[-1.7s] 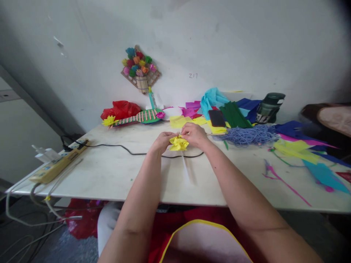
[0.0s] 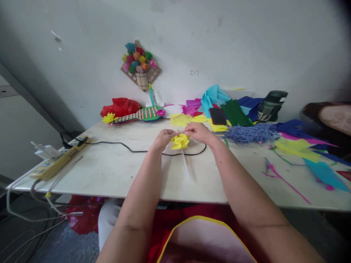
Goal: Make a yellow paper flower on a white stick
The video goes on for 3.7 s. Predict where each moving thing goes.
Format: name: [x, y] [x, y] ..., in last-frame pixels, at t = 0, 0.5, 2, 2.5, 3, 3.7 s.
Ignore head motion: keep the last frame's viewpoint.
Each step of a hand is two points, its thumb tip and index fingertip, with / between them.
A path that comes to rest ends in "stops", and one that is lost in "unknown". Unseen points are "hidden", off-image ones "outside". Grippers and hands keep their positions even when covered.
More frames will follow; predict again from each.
left hand: [182, 133]/[178, 137] [180, 130]/[174, 137] [175, 129]/[171, 134] [181, 132]/[176, 136] [181, 133]/[177, 137] [181, 134]/[178, 139]
right hand: [186, 132]/[183, 134] [192, 132]/[182, 134] [187, 121]/[184, 120] [187, 131]/[183, 130] [187, 135]/[182, 135] [187, 134]/[182, 134]

